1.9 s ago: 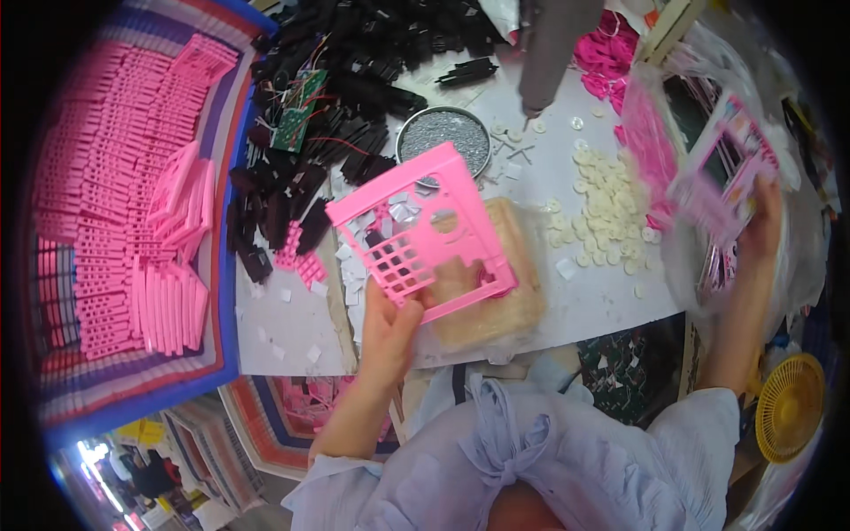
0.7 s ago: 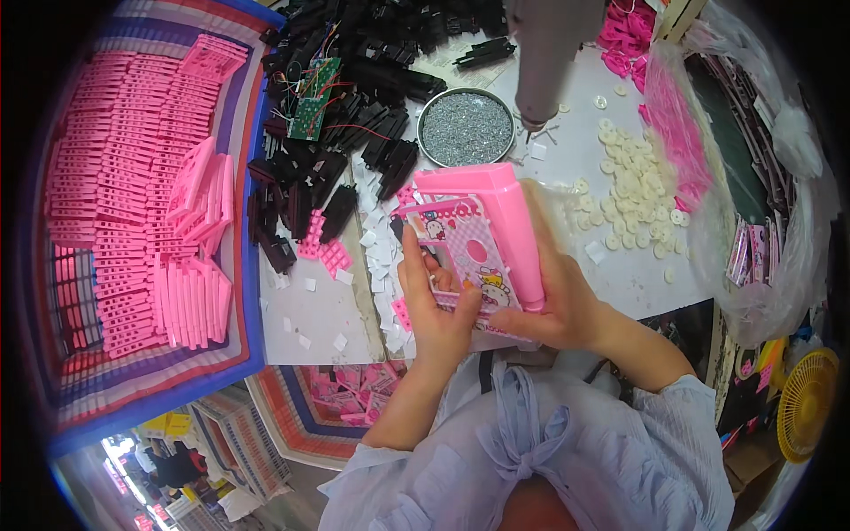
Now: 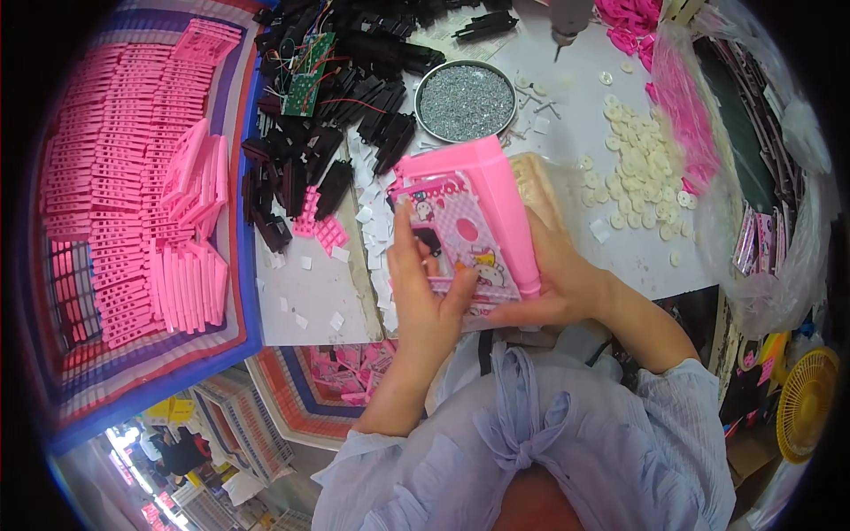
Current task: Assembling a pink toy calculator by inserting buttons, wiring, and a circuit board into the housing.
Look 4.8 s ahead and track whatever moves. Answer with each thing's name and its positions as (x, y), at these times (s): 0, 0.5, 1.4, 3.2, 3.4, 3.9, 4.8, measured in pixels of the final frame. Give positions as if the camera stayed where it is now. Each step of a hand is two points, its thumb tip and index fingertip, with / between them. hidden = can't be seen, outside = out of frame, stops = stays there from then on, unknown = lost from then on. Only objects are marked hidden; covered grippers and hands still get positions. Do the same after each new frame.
pink plastic toy housing: (478, 212) (488, 217) (450, 216) (516, 243) (507, 245) (542, 203) (508, 229)
printed cartoon faceplate: (454, 243) (466, 256) (448, 240) hidden hidden (534, 216) hidden
round pink knob: hidden hidden hidden (537, 247) (532, 244) (508, 242) (521, 240)
left hand: (473, 268)/(393, 212) (432, 238)/(397, 200) (342, 197)/(382, 189) (486, 292)/(498, 273) (489, 298)/(495, 270) (480, 216)/(472, 177) (448, 240)/(466, 219)
right hand: (496, 313)/(480, 209) (510, 304)/(484, 219) (526, 304)/(505, 239) (540, 225)/(512, 176) (539, 246)/(512, 185) (568, 249)/(562, 205) (556, 279)/(541, 232)

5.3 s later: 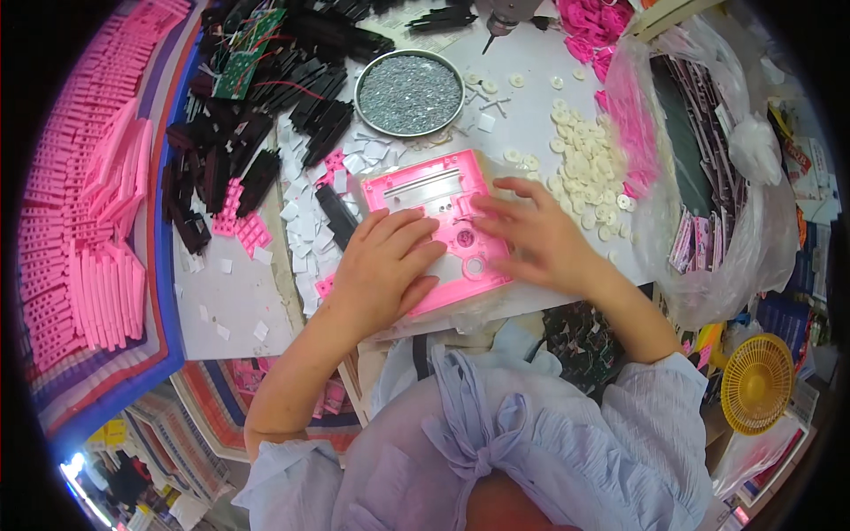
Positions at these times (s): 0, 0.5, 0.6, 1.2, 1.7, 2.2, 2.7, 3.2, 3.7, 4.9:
grey electric screwdriver: (513, 11) (513, 11) (513, 11) (513, 11) (513, 11) (563, 15) (619, 27) (670, 76) (645, 233) (574, 166)
left hand: (425, 283)/(438, 247) (429, 267)/(439, 241) (435, 253)/(438, 235) (445, 256)/(445, 240) (441, 263)/(442, 246) (418, 121)/(410, 112) (420, 98)/(400, 103) (432, 128)/(425, 127) (477, 276)/(470, 270) (447, 263)/(451, 246)
right hand: (503, 242)/(494, 201) (522, 149)/(512, 141) (519, 152)/(507, 141) (483, 221)/(487, 212) (473, 226)/(474, 210) (474, 229)/(474, 208) (607, 37)/(606, 2) (599, 155)/(519, 17) (558, 289)/(540, 191) (485, 220)/(479, 169)

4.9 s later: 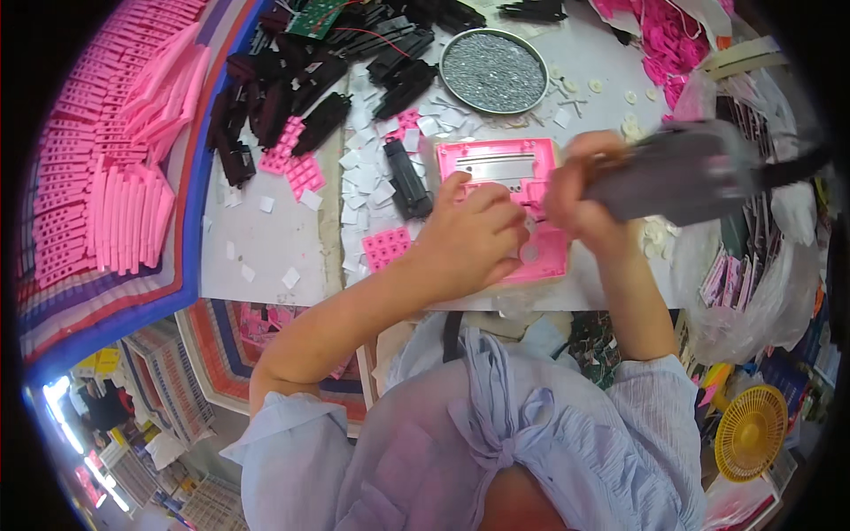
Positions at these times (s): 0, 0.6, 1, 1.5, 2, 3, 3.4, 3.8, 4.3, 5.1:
grey electric screwdriver: (671, 175) (722, 109) hidden hidden hidden hidden hidden hidden hidden hidden
pink button keypad: (386, 248) (386, 248) (411, 282) (490, 250) (478, 207) hidden hidden (478, 210) stops
green and brown wired circuit board: (315, 19) (315, 19) (315, 19) (315, 19) (315, 19) outside outside outside (351, 190) (210, 16)
green and brown wired circuit board: hidden hidden hidden hidden hidden outside (388, 2) (412, 51) (456, 155) (360, 58)
left hand: (502, 245)/(511, 228) (369, 252)/(366, 226) (399, 278)/(396, 262) (434, 282)/(428, 248) (399, 253)/(398, 234) outside/(309, 14) outside (360, 3)/(329, 17) (330, 176)/(331, 165) (229, 21)/(222, 15)
right hand: (566, 207)/(568, 157) (655, 92)/(682, 68) (542, 232)/(560, 177) (495, 256)/(490, 239) (483, 197)/(472, 177) (481, 298)/(464, 216) (479, 292)/(462, 211) (514, 232)/(490, 152) (422, 70)/(410, 71) outside

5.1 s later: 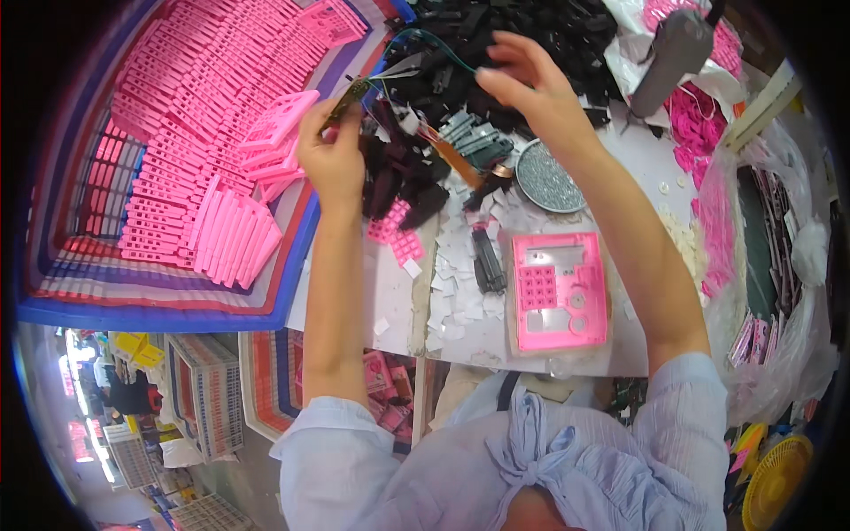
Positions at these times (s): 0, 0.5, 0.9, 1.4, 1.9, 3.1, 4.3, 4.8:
green and brown wired circuit board: (348, 101) (334, 50) (483, 174) (516, 265) (479, 263) (568, 356) (540, 288) (540, 283)
green and brown wired circuit board: (454, 158) (421, 129) stops
left hand: (362, 110)/(356, 102) (337, 58)/(331, 52) (442, 185)/(466, 155) (508, 288)/(514, 256) (468, 277)/(480, 257) (550, 369)/(568, 356) (507, 337)/(508, 301) (531, 348)/(534, 302)
right hand: (478, 85)/(489, 48) (452, 164)/(457, 103) (539, 176)/(484, 187) (530, 271)/(525, 247) (581, 234)/(574, 239) (642, 418)/(644, 323) (541, 279)/(533, 255) (548, 332)/(546, 291)

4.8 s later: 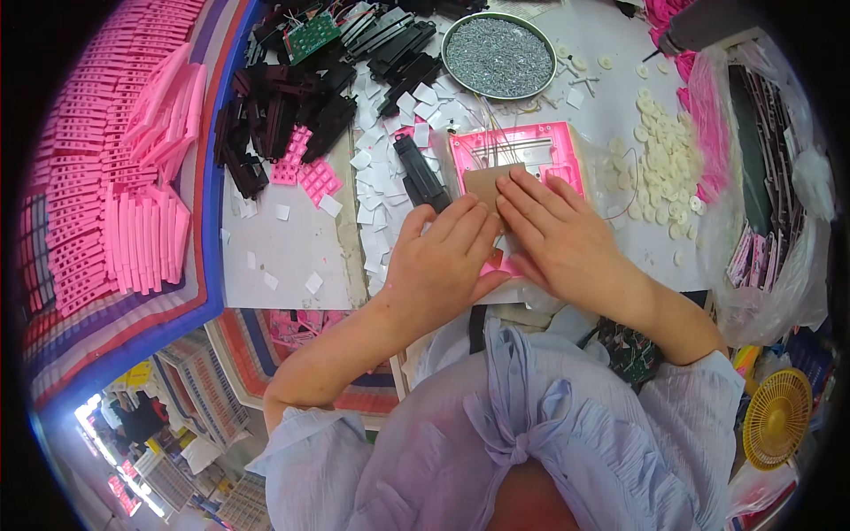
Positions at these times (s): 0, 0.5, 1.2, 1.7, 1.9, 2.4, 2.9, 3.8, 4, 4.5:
grey electric screwdriver: (711, 21) (711, 21) (717, 20) (775, 184) (788, 240) (772, 242) (768, 228) (652, 158) (649, 153) (705, 206)
left hand: (498, 275)/(493, 218) (469, 64)/(460, 58) (493, 46)/(476, 45) (517, 204)/(516, 196) (522, 233)/(524, 225) (526, 238)/(526, 228) (526, 237)/(525, 229) (500, 223)/(497, 214) (502, 221)/(498, 213) (513, 226)/(501, 225)

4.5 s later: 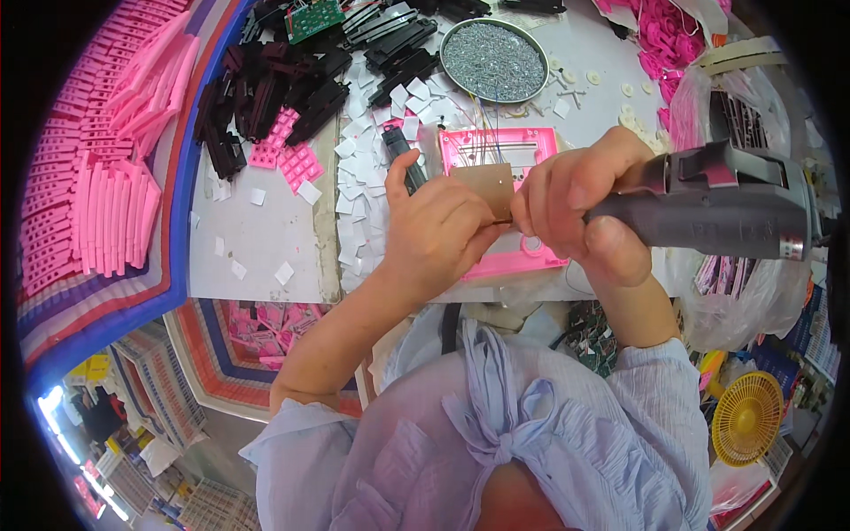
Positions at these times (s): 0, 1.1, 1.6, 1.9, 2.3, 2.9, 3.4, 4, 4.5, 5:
grey electric screwdriver: (697, 206) (689, 210) (682, 229) (645, 153) (615, 132) (560, 84) (628, 52) stops
left hand: (496, 226)/(485, 223) (478, 254)/(465, 249) (475, 248)/(465, 243) (484, 266)/(469, 244) (489, 267)/(475, 248) (498, 269)/(496, 267) (467, 247)/(472, 236) (464, 243)/(467, 231) (458, 233)/(460, 202) (463, 237)/(463, 229)
right hand: (590, 239)/(579, 185) (583, 254)/(555, 194) (577, 283)/(555, 213) (505, 180)/(505, 149) (465, 164)/(476, 142) (446, 147)/(442, 118) (553, 203)/(548, 172) (488, 234)/(472, 215) (490, 224)/(483, 200) (495, 223)/(490, 201)

